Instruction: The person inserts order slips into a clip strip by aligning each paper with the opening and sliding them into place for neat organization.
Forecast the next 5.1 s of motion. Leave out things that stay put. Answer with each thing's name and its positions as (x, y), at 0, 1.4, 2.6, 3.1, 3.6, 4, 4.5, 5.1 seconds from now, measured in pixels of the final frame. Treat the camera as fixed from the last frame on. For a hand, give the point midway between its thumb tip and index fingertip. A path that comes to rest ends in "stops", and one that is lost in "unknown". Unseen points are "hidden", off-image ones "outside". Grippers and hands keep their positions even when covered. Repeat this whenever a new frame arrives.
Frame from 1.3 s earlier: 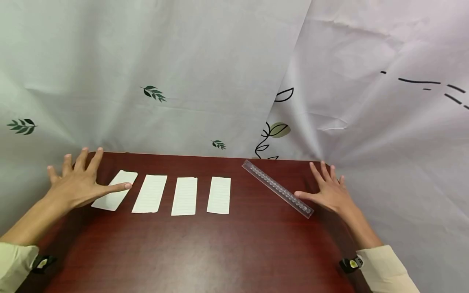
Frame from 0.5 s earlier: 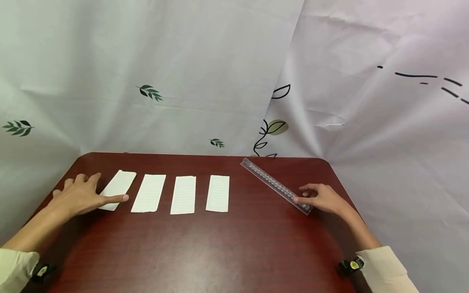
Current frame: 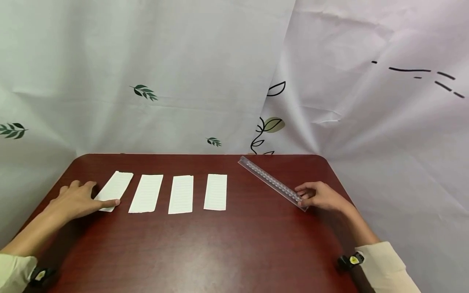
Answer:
white paper order slip: (112, 191) hidden hidden hidden hidden (126, 174) (135, 172) (147, 169)

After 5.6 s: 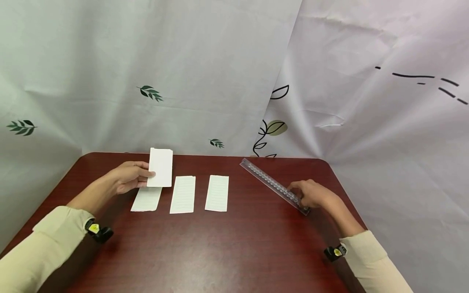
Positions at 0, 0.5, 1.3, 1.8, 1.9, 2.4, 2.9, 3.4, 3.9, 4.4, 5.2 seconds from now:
white paper order slip: (160, 168) (167, 173) (173, 175) (181, 171) (184, 169) (198, 168) (209, 169) (215, 168) (223, 171) (230, 171) (234, 171)
left hand: (148, 173) (156, 176) (164, 177) (172, 173) (175, 171) (189, 170) (199, 171) (206, 167) (215, 167) (222, 168) (225, 168)

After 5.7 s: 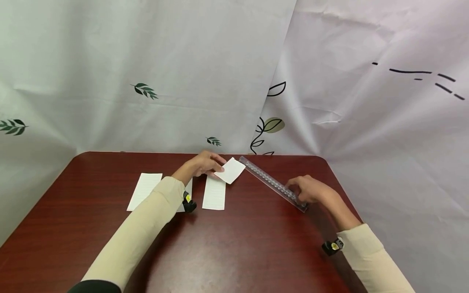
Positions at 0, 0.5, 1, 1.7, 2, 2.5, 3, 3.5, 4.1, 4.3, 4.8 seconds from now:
white paper order slip: (229, 171) (234, 170) (237, 170) (238, 170) (239, 169) (240, 171) (240, 174) (241, 177) (244, 180) (245, 182) (248, 184)
left hand: (222, 168) (226, 168) (230, 167) (235, 166) (237, 167) (238, 169) (239, 169) (241, 170) (244, 175) (245, 177) (248, 179)

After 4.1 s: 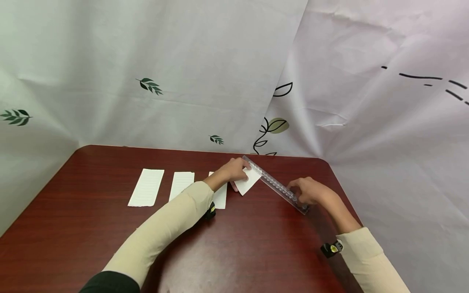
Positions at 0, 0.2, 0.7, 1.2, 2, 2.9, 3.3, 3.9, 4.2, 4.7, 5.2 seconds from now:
white paper order slip: (246, 180) (248, 182) (250, 184) (253, 187) (260, 193) (266, 199) (271, 203) (277, 208) (279, 209) (282, 211) (285, 214)
left hand: (246, 175) (247, 177) (250, 179) (253, 182) (261, 187) (267, 193) (271, 198) (279, 202) (281, 203) (284, 206) (287, 208)

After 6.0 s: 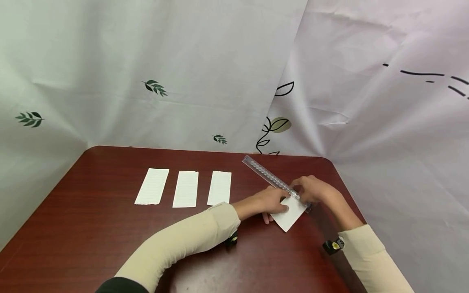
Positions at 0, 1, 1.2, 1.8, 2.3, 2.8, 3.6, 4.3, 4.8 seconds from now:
left hand: (288, 204) (248, 195) (242, 192) (221, 188) (205, 186) (183, 181) (148, 180) (148, 179) (149, 175)

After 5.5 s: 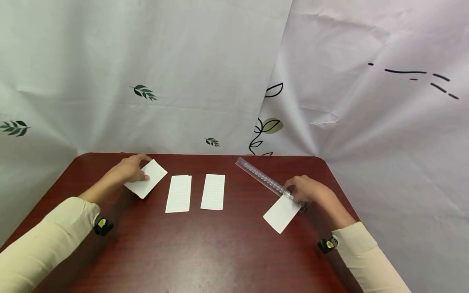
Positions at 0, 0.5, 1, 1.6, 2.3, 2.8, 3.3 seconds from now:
white paper order slip: (146, 179) (149, 173) (164, 172) (191, 176) (212, 171) (221, 172) (227, 172)
left hand: (142, 170) (146, 162) (160, 161) (190, 165) (211, 164) (219, 165) (224, 166)

